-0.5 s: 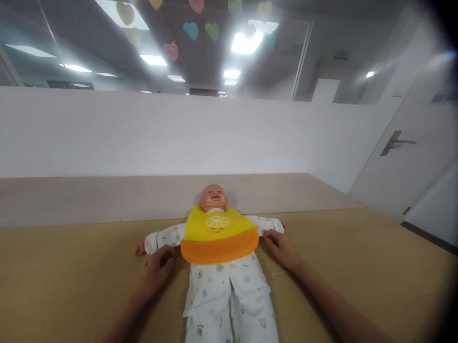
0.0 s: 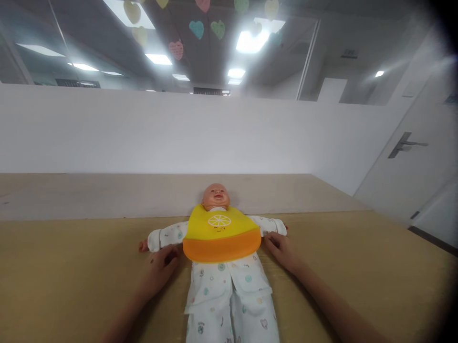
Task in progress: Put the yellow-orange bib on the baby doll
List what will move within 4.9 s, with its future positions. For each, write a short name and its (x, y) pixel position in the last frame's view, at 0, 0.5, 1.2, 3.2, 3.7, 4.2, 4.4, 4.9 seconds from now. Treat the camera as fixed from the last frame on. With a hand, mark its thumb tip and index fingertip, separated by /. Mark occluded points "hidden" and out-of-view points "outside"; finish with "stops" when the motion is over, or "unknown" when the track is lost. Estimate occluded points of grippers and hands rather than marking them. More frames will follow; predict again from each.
left hand: (175, 257)/(178, 259) (176, 258)/(178, 258) (175, 259)/(184, 248) (174, 253)/(176, 235) stops

